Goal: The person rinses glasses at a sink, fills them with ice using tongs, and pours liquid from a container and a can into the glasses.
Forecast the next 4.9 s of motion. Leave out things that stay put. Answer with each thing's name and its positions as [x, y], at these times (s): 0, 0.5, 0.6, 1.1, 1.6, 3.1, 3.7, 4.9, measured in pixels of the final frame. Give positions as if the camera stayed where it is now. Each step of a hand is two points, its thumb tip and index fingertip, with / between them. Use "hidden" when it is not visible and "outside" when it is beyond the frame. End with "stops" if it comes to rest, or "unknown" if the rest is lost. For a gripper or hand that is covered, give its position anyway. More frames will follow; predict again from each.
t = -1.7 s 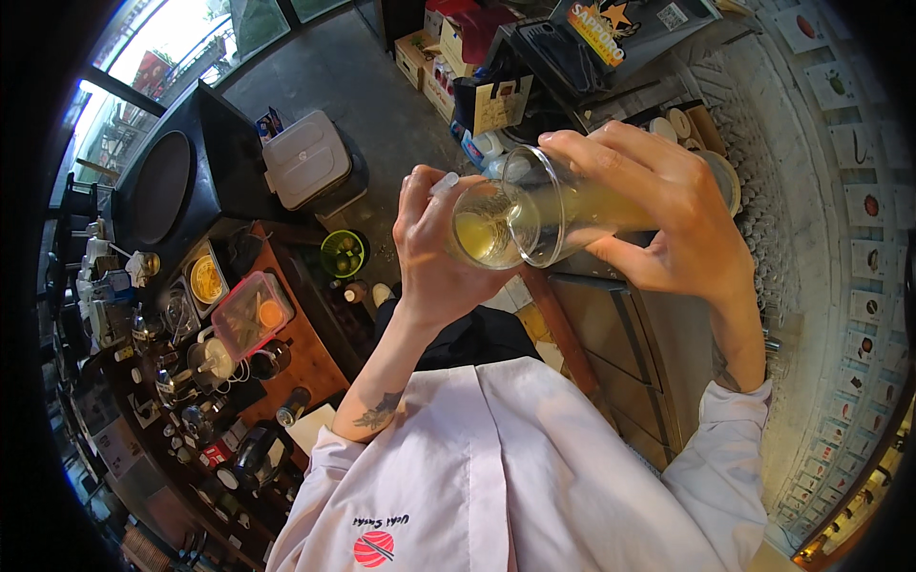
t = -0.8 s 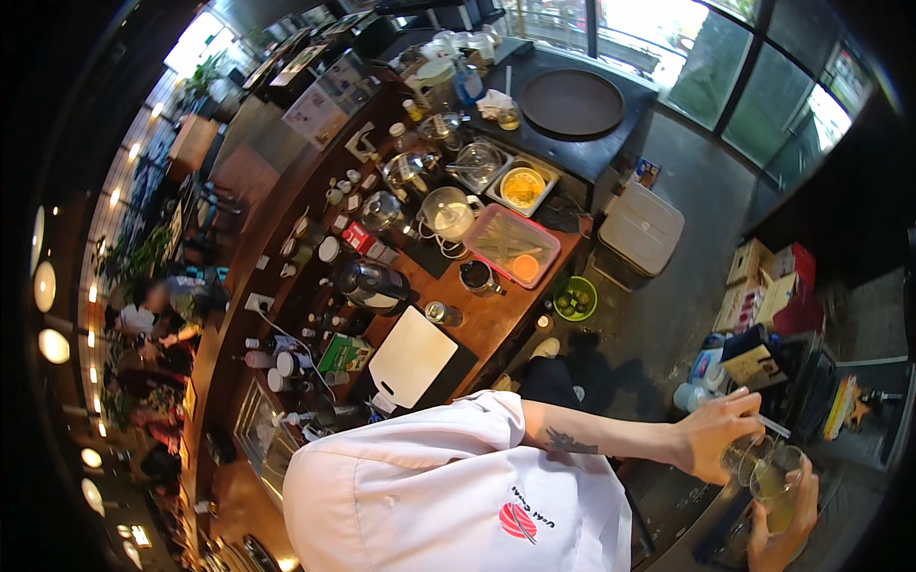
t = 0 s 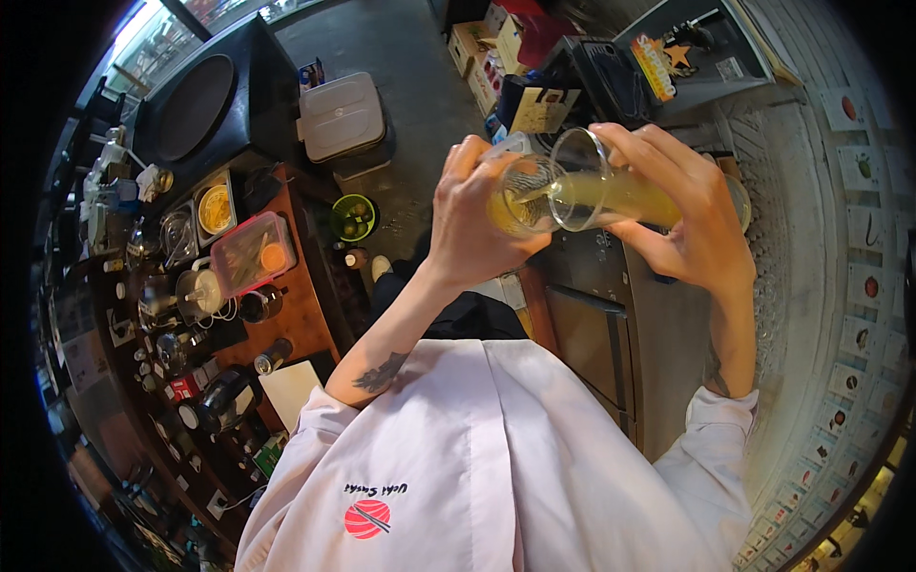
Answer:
small clear drinking glass: [524, 197] [524, 198] [526, 199] [527, 199] [524, 195] [344, 228] [291, 384] [348, 440]
tall clear glass of yellow juice: [613, 187] [620, 190] [620, 192] [621, 190] [619, 187] [563, 142] [369, 242] [293, 279]
wrapped drinking straw: [502, 147] [492, 148] [493, 149] [498, 149] [498, 146] [256, 172] hidden hidden
left hand: [534, 217]/[525, 171] [536, 217]/[523, 172] [539, 218]/[524, 173] [545, 219]/[530, 174] [540, 220]/[529, 170] [409, 251]/[358, 181] [321, 375]/[277, 369] [346, 423]/[337, 441]
right hand: [615, 219]/[599, 129] [620, 218]/[600, 129] [621, 218]/[602, 129] [626, 219]/[608, 133] [623, 217]/[605, 130] [557, 170]/[556, 79] [351, 284]/[321, 241] [288, 308]/[267, 290]

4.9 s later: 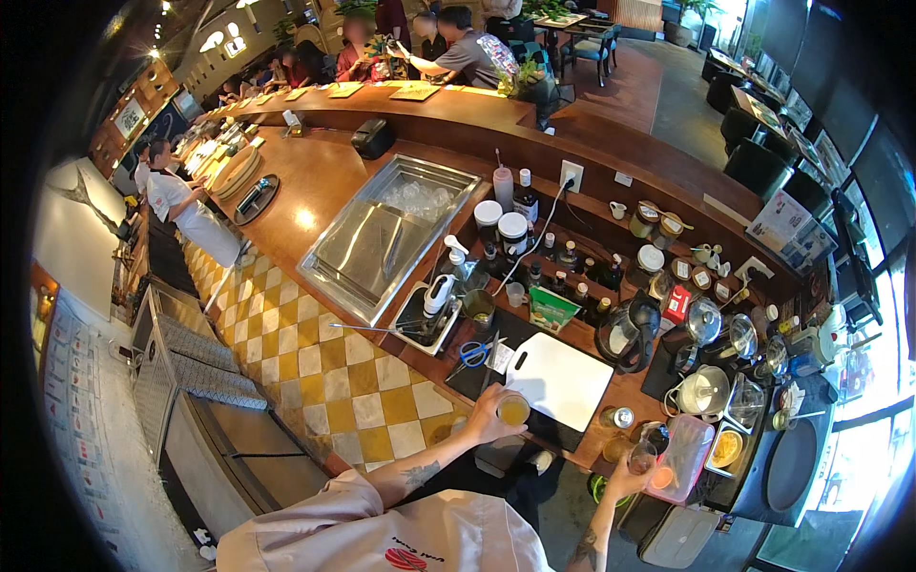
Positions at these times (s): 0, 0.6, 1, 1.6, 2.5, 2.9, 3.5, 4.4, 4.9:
small clear drinking glass: [511, 410] [435, 400] [312, 312] [308, 243] [325, 216] [330, 212] [332, 212] [346, 218] [347, 217]
tall clear glass of yellow juice: [634, 458] [657, 462] stops
wrapped drinking straw: hidden hidden [289, 288] hidden hidden hidden [333, 202] [342, 208] [346, 207]
metal ice tongs: hidden hidden hidden [412, 249] [451, 215] [441, 198] [434, 205] [425, 212] [427, 218]
left hand: [524, 426]/[519, 400] [448, 418]/[443, 385] [333, 323]/[320, 296] [314, 252]/[314, 235] [330, 225]/[334, 207] [335, 221]/[339, 204] [337, 220]/[340, 204] [351, 226]/[352, 208] [352, 226]/[354, 207]
right hand: [627, 453]/[653, 454] [552, 452]/[558, 451] [455, 279]/[459, 275] [406, 259]/[424, 257] [456, 219]/[461, 213] [444, 201]/[452, 193] [434, 206]/[446, 204] [425, 216]/[437, 214] [426, 217]/[428, 227]

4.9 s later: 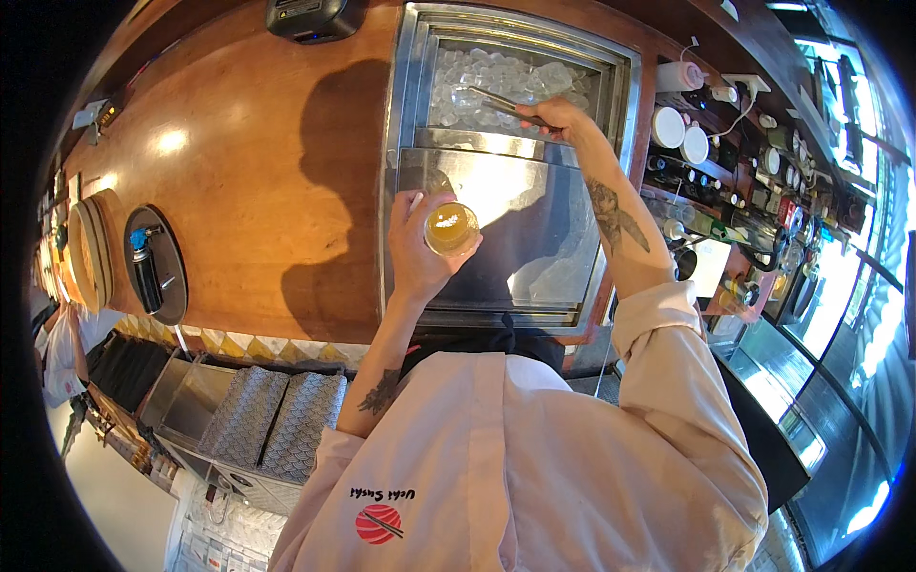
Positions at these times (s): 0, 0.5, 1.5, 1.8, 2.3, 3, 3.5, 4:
small clear drinking glass: [451, 229] [449, 194] [454, 184] [444, 190] [445, 213] [441, 229] [442, 240] [427, 246]
wrapped drinking straw: [415, 202] [417, 164] [424, 157] [413, 163] [416, 187] [409, 210] [405, 218] [388, 225]
metal ice tongs: [508, 106] [546, 109] [499, 187] [560, 166] [568, 106] [570, 115] [544, 120] [593, 104]
left hand: [476, 238]/[452, 201] [473, 210]/[446, 175] [469, 200]/[449, 159] [465, 201]/[441, 167] [471, 224]/[450, 187] [467, 238]/[448, 198] [470, 247]/[451, 207] [455, 252]/[433, 213]
right hand: [509, 106]/[519, 122] [560, 127]/[568, 113] [531, 204]/[540, 194] [573, 181]/[581, 147] [580, 116]/[597, 108] [584, 126]/[598, 122] [558, 128]/[571, 120] [598, 126]/[614, 122]

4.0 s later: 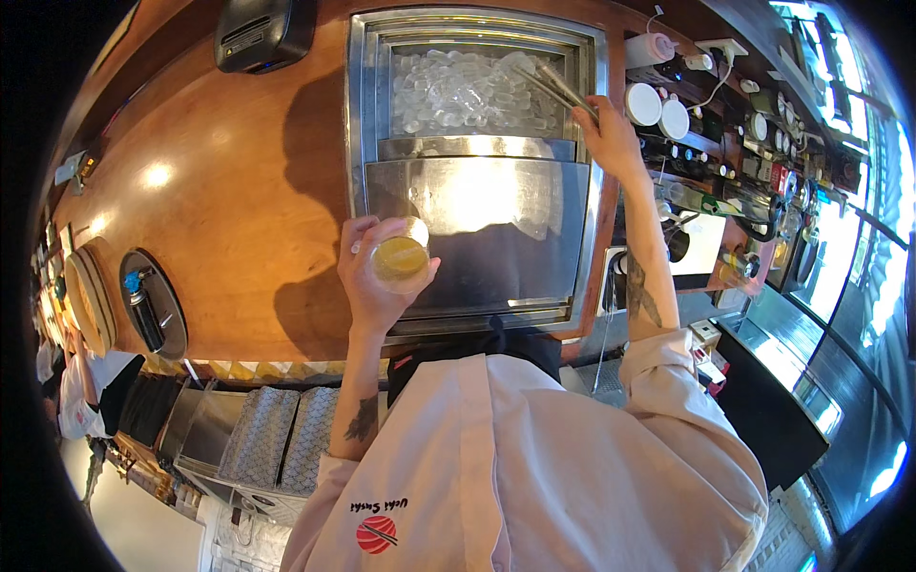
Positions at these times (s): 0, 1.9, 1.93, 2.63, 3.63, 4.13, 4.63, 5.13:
small clear drinking glass: [399, 260] [422, 187] [421, 189] [422, 279] [703, 319] [707, 256] [706, 247] [700, 244]
wrapped drinking straw: [358, 245] [383, 158] [381, 157] [358, 252] [702, 304] [710, 234] [709, 225] [704, 226]
metal ice tongs: [560, 89] [493, 193] [498, 186] [526, 158] hidden hidden hidden hidden
silver and yellow soda can: hidden hidden hidden [773, 309] [734, 254] [740, 270] [733, 267] [731, 269]
left hand: [430, 262]/[401, 227] [446, 199]/[418, 166] [444, 199]/[416, 168] [449, 278]/[432, 244] [701, 326]/[710, 307] [708, 267]/[711, 248] [705, 258]/[711, 239] [698, 256]/[704, 236]
right hand: [567, 112]/[585, 105] [524, 220]/[538, 173] [527, 219]/[541, 170] [513, 154]/[533, 120] [718, 243]/[730, 246] [725, 265]/[747, 263] [723, 264]/[739, 260] [720, 268]/[735, 262]

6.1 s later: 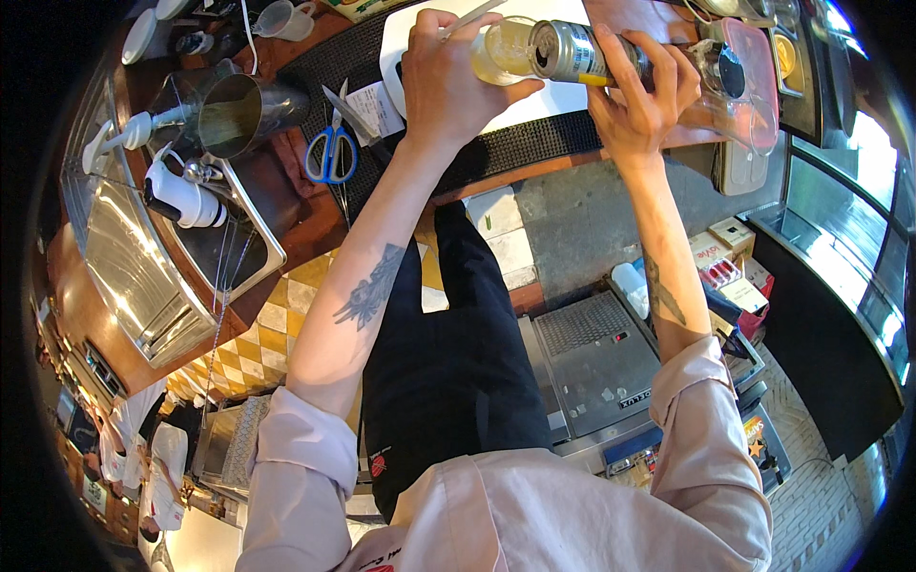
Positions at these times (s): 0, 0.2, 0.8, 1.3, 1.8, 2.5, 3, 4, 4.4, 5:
wrapped drinking straw: [469, 17] [459, 20] [419, 47] [432, 38] [431, 38] [434, 40] [445, 34] [403, 122] [385, 170] [562, 182]
silver and yellow soda can: [584, 56] [584, 55] [588, 54] [598, 57] [595, 55] [597, 57] [595, 60] [585, 60] [649, 25] [688, 8]
left hand: [541, 77]/[526, 28] [533, 77]/[517, 24] [490, 108]/[443, 44] [502, 101]/[452, 39] [504, 102]/[456, 41] [503, 98]/[467, 41] [511, 95]/[477, 34] [473, 117]/[425, 52] [456, 174]/[485, 168] [522, 225]/[554, 236]
right hand: [593, 71]/[594, 35] [595, 70]/[592, 35] [596, 65]/[595, 34] [604, 73]/[603, 37] [605, 69]/[600, 36] [603, 70]/[601, 39] [602, 74]/[600, 40] [581, 77]/[609, 36] [609, 14]/[648, 19] [617, 146]/[602, 136]

